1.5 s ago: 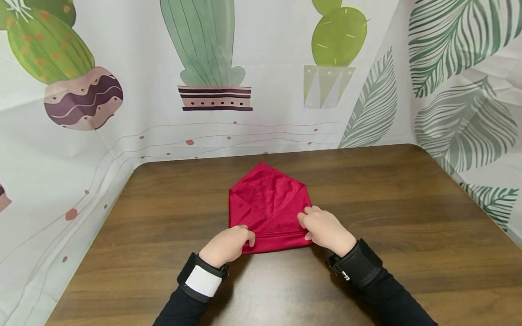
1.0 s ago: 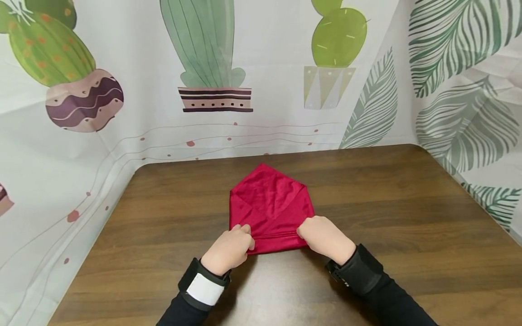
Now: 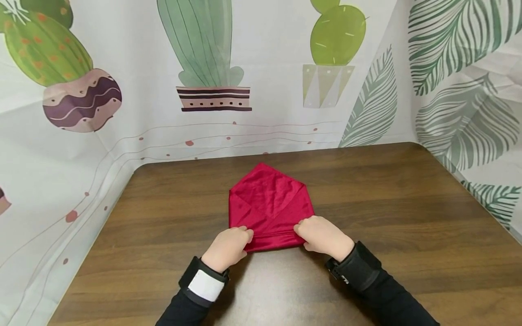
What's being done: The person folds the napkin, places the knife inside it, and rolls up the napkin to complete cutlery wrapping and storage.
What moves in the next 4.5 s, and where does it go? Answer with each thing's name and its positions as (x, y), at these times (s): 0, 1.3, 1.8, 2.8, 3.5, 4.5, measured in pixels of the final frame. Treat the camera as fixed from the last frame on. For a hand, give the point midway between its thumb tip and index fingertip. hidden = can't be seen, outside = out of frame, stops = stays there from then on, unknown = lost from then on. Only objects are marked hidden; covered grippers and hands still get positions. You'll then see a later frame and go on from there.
left hand: (242, 247) (243, 245) (241, 242) (238, 242) (236, 247) (234, 237)
right hand: (302, 240) (300, 236) (302, 232) (302, 238) (305, 236) (303, 228)

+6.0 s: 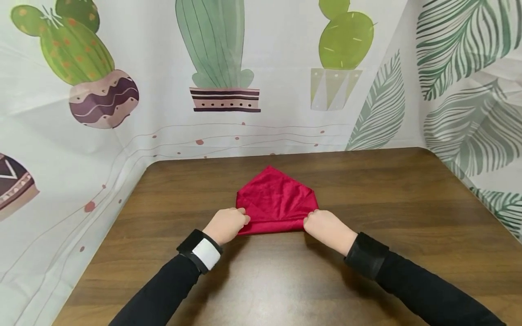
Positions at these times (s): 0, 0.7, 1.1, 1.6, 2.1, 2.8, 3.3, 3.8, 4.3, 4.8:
left hand: (238, 225) (240, 230) (242, 226) (255, 226) (260, 221) (267, 217) (267, 219) stops
right hand: (310, 225) (308, 224) (303, 223) (296, 220) (285, 218) (277, 206) (281, 208) (282, 213) stops

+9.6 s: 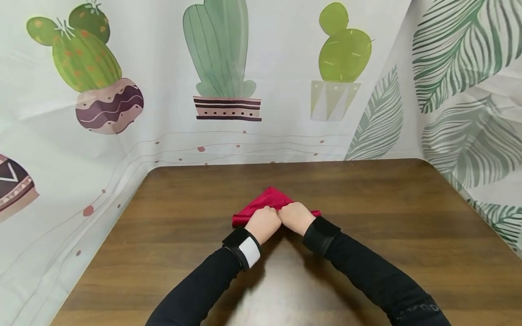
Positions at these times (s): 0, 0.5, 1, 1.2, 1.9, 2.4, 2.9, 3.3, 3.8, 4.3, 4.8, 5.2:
right hand: (282, 218) (281, 219) (283, 217) (281, 213) (281, 204) (282, 213) (283, 209) (281, 211) (284, 211) (283, 210) (283, 203) (280, 212)

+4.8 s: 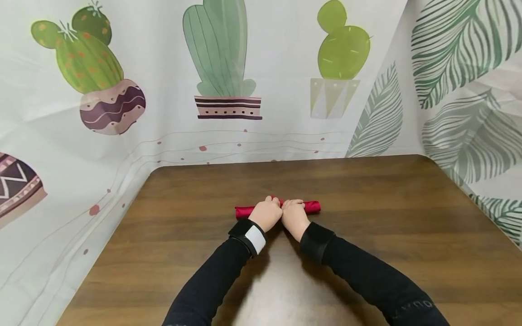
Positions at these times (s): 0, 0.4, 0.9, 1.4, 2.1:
right hand: (284, 201) (282, 211) stops

